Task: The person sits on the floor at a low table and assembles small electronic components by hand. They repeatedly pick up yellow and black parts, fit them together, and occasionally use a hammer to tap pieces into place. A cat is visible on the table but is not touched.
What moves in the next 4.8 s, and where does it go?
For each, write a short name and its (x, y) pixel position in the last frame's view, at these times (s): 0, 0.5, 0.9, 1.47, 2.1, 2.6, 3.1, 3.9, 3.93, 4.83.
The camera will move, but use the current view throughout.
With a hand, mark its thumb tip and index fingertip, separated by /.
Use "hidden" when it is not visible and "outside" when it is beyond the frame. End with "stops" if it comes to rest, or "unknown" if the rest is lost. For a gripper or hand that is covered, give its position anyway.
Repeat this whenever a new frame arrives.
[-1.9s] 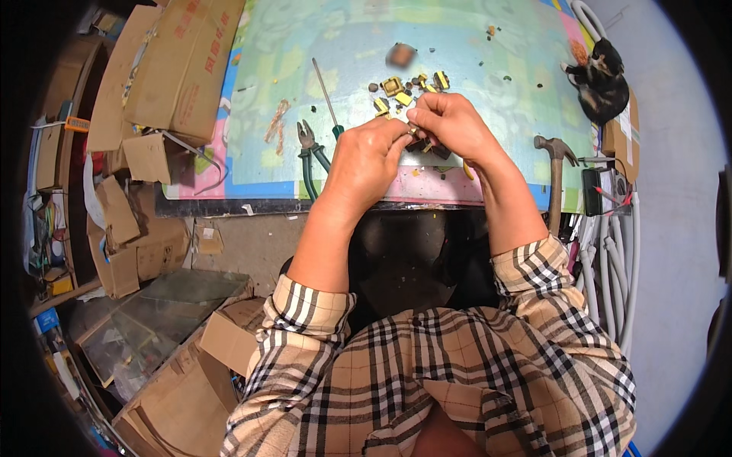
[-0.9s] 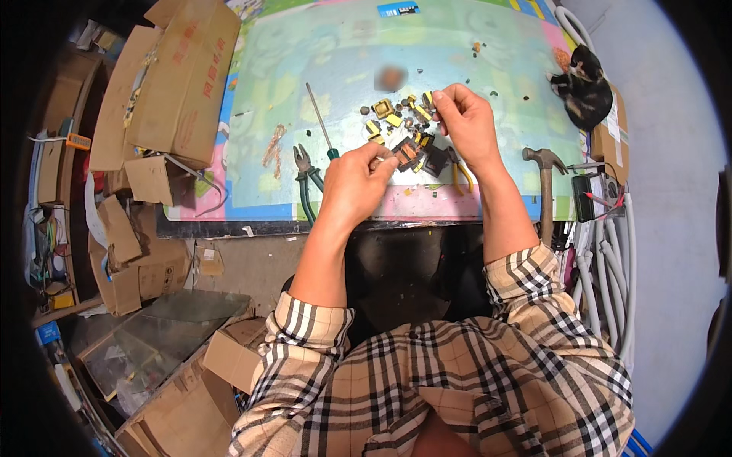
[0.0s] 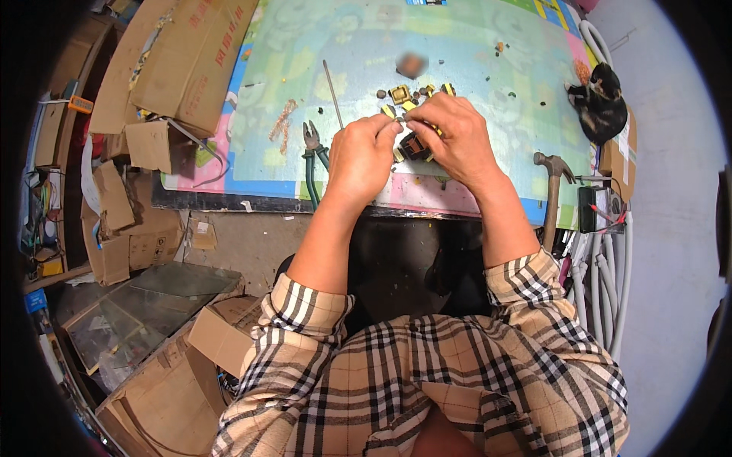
short strand of copper wire: (399, 121) (406, 136) (411, 138) (429, 132) (398, 122) (370, 120) (341, 119) hidden hidden hidden
small wire-wound inductor: hidden hidden hidden hidden hidden hidden hidden (404, 112) (404, 112) (395, 127)
left hand: (396, 127)/(392, 131) (397, 134)/(392, 140) (401, 140)/(393, 141) (401, 142)/(395, 142) (388, 130)/(388, 140) (348, 103)/(364, 112) (318, 95)/(330, 92) (343, 101)/(337, 100) (350, 102)/(340, 97) (387, 132)/(383, 140)
right hand: (418, 123)/(417, 116) (423, 136)/(426, 139) (436, 146)/(439, 147) (470, 113)/(466, 117) (424, 115)/(423, 103) (489, 86)/(492, 82) (378, 145)/(375, 154) (409, 119)/(411, 114) (409, 119)/(411, 114) (406, 132)/(406, 124)

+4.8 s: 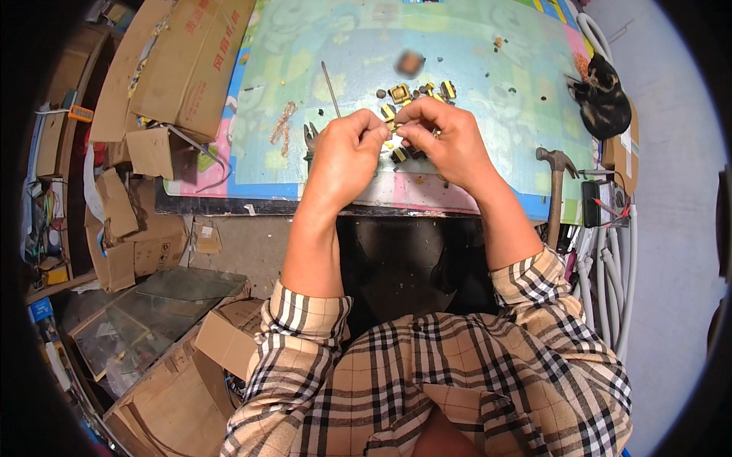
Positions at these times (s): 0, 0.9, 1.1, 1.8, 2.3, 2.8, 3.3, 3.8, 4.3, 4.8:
left hand: (384, 131)/(380, 140) (379, 126)/(378, 133) (380, 127)/(379, 134) (384, 126)/(384, 123) (387, 124)/(386, 121) (394, 127)/(395, 114) (396, 134)/(396, 122) (394, 133)/(394, 108) (400, 138)/(395, 120) (397, 136)/(397, 138)
right hand: (403, 131)/(403, 122) (391, 127)/(391, 129) (393, 127)/(394, 131) (395, 130)/(400, 132) (398, 129)/(405, 133) (403, 122)/(406, 132) (408, 131)/(403, 130) (405, 113)/(405, 136) (404, 129)/(403, 137) (409, 128)/(400, 123)

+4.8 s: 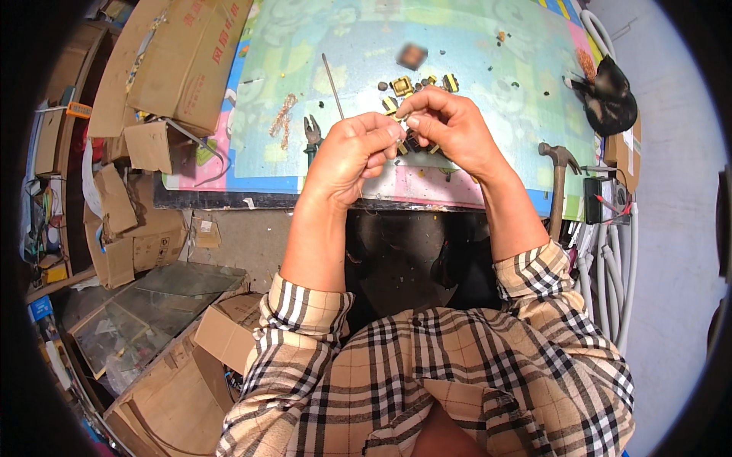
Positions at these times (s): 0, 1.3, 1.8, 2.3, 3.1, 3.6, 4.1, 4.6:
long thin copper wire: hidden hidden hidden hidden hidden hidden (401, 134) (350, 202)
left hand: (398, 127)/(398, 130) (389, 120)/(391, 134) (397, 126)/(392, 133) (387, 121)/(388, 118) (391, 119)/(388, 130) (393, 119)/(397, 136) (386, 119)/(392, 134) (363, 95)/(394, 116)
right hand: (410, 120)/(401, 115) (401, 123)/(400, 122) (412, 118)/(414, 123) (410, 127)/(408, 129) (407, 121)/(408, 125) (414, 119)/(417, 123) (417, 132)/(416, 139) (429, 104)/(427, 110)

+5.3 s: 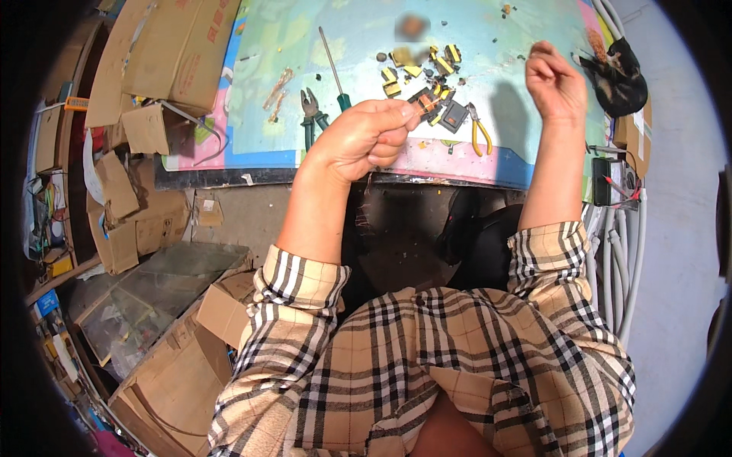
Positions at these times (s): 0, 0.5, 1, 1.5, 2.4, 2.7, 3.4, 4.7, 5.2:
long thin copper wire: (469, 82) (495, 98) (410, 52) (333, 49) (373, 110) (368, 130) (395, 90) (342, 130) (346, 135)
left hand: (410, 106)/(409, 125) (437, 135)/(432, 150) (306, 65)/(318, 73) (266, 62)/(293, 59) (368, 82)/(380, 89) (358, 80)/(364, 92) (390, 98)/(395, 110) (313, 63)/(318, 70) (319, 59)/(329, 66)
right hand: (549, 50)/(543, 41) (571, 64)/(569, 59) (514, 44)/(505, 50) (403, 121)/(408, 138) (381, 139)/(395, 144) (383, 153)/(395, 154) (402, 80)/(400, 71) (375, 161)/(372, 168) (364, 163)/(365, 173)

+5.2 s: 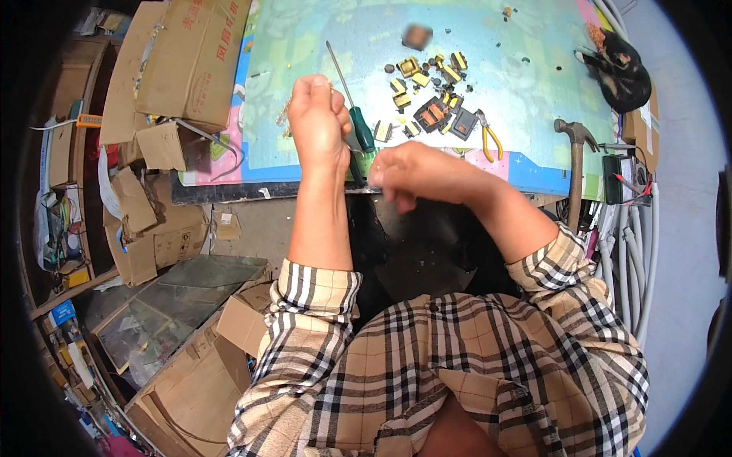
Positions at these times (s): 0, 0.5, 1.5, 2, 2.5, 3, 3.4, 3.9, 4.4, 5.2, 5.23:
long thin copper wire: (357, 149) (396, 137) (416, 113) (388, 101) (401, 114) (392, 126) (286, 106) (287, 114) (289, 101) (286, 106) (286, 106)
left hand: (326, 76)/(336, 82) (388, 84)/(415, 118) (408, 124)/(400, 141) (379, 97)/(387, 119) (409, 106)/(411, 128) (399, 133)/(394, 134) (292, 107)/(292, 115) (298, 131)/(295, 127) (289, 107)/(277, 104) (376, 117)/(369, 114) (373, 115)/(365, 112)
right hand: (376, 175)/(377, 185) (403, 125)/(413, 130) (429, 99)/(429, 104) (411, 111)/(421, 117) (416, 102)/(425, 115) (407, 125)/(417, 128) (410, 113)/(411, 104) (397, 170)/(401, 160) (391, 198)/(388, 191) (378, 215)/(374, 207) (378, 216)/(374, 207)

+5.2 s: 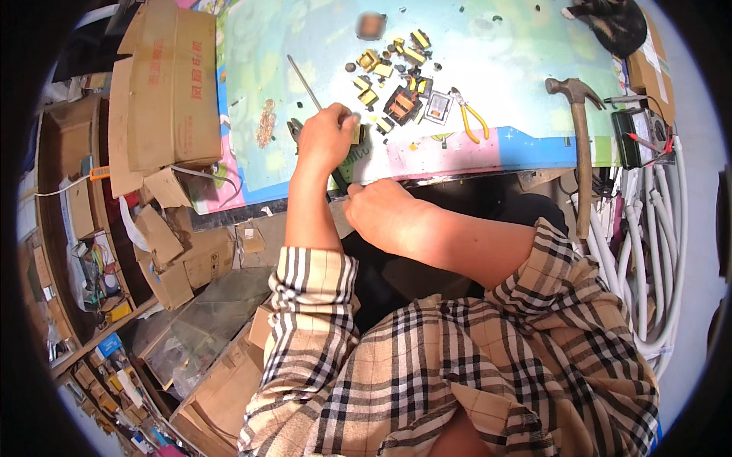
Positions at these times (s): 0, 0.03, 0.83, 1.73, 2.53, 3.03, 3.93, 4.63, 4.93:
small round yellowish inductor: hidden hidden hidden hidden hidden (361, 37) (374, 58) (396, 101) (411, 125)
left hand: (352, 119)/(346, 116) (349, 117)/(343, 115) (354, 97)/(351, 90) (371, 77)/(362, 56) (380, 61)/(378, 57) (353, 39)/(368, 32) (367, 57)/(376, 50) (397, 118)/(399, 76) (415, 138)/(412, 127)
right hand: (369, 220)/(365, 212) (369, 221)/(365, 212) (367, 228)/(360, 217) (369, 194)/(368, 188) (376, 187)/(373, 181) (373, 191)/(372, 185) (391, 162)/(390, 154) (399, 113)/(410, 97) (424, 130)/(429, 122)

